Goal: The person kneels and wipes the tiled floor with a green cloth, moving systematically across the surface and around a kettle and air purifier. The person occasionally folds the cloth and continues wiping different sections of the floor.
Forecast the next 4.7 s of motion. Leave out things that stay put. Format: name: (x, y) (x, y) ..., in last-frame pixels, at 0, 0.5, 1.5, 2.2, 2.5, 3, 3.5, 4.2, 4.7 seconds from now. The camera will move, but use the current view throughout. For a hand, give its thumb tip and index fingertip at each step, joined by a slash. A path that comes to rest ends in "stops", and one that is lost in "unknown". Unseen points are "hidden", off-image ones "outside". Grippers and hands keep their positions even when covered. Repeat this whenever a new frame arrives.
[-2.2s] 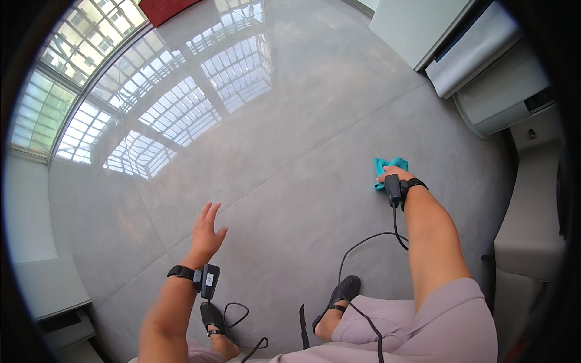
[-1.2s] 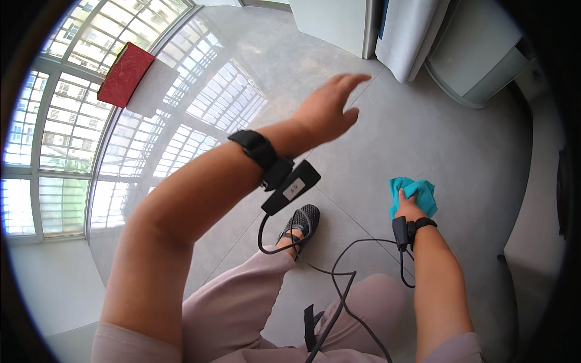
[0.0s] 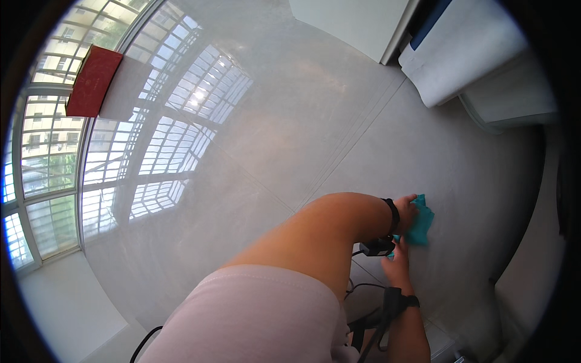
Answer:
green cleaning cloth: (415, 221) (257, 181) (331, 126) (209, 166) (266, 167) (346, 213) (340, 144) (332, 78) (451, 184)
left hand: (399, 228)/(405, 219) (279, 201)/(255, 187) (364, 153)/(349, 120) (213, 169)/(206, 162) (273, 184)/(272, 166) (339, 213)/(347, 204) (347, 159)/(353, 141) (347, 85)/(330, 68) (397, 159)/(395, 139)
right hand: (386, 254)/(390, 233) (379, 234)/(374, 223) (380, 254)/(378, 245) (373, 250)/(368, 245) (369, 248)/(364, 244) (404, 236)/(402, 232) (425, 217)/(429, 203) (428, 221)/(434, 207) (454, 214)/(458, 212)

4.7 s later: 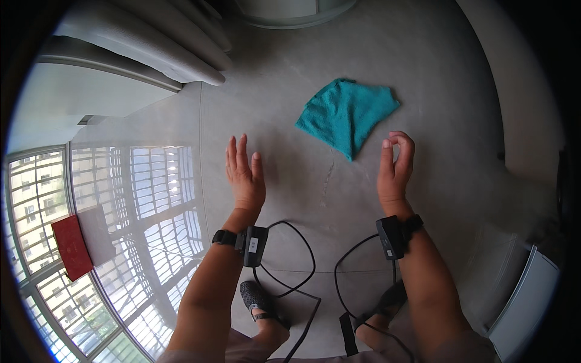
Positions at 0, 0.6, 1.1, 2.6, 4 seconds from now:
green cleaning cloth: (347, 113) (265, 206) (470, 229) (261, 118) (466, 159)
left hand: (257, 154)/(244, 136) (236, 216)/(222, 198) (232, 209)/(218, 194) (277, 165)/(258, 147) (425, 146)/(420, 132)
right hand: (381, 142)/(388, 134) (272, 231)/(262, 217) (464, 230)/(472, 227) (275, 139)/(261, 130) (461, 165)/(467, 167)

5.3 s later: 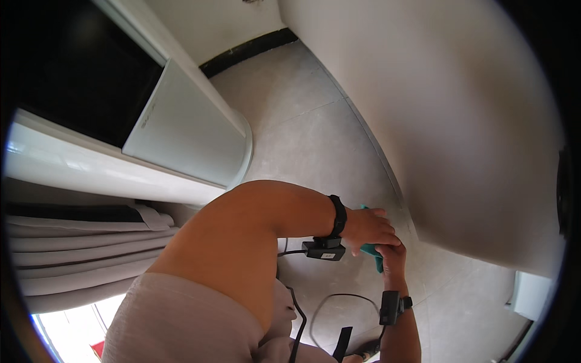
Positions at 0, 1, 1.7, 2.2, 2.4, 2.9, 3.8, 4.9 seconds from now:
green cleaning cloth: (372, 245) (293, 156) (263, 125) (300, 131) (249, 102) (328, 116) (311, 85) (340, 140)
left hand: (361, 250)/(398, 244) (288, 193)/(290, 164) (263, 141)/(254, 131) (294, 144)/(288, 135) (257, 112)/(243, 105) (330, 127)/(341, 117) (327, 94)/(331, 86) (294, 133)/(287, 117)
right hand: (378, 246)/(381, 233) (358, 182)/(363, 174) (353, 179)/(360, 163) (355, 182)/(362, 165) (353, 182)/(361, 166) (353, 184)/(360, 169) (352, 182)/(361, 166) (355, 179)/(359, 166)

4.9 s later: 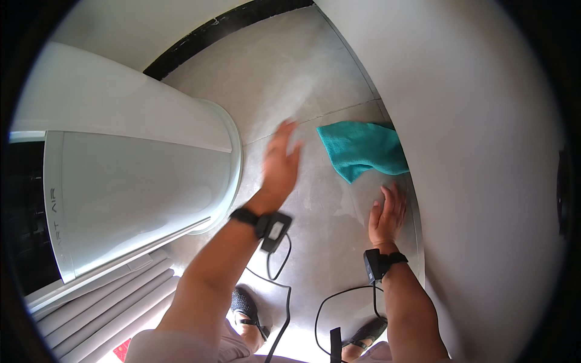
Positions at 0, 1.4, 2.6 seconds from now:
green cleaning cloth: (363, 149) (404, 215) (429, 286)
left hand: (304, 144)/(294, 120) (270, 186)/(265, 163) (278, 162)/(265, 139)
right hand: (376, 203)/(384, 187) (387, 227)/(399, 212) (417, 301)/(429, 290)

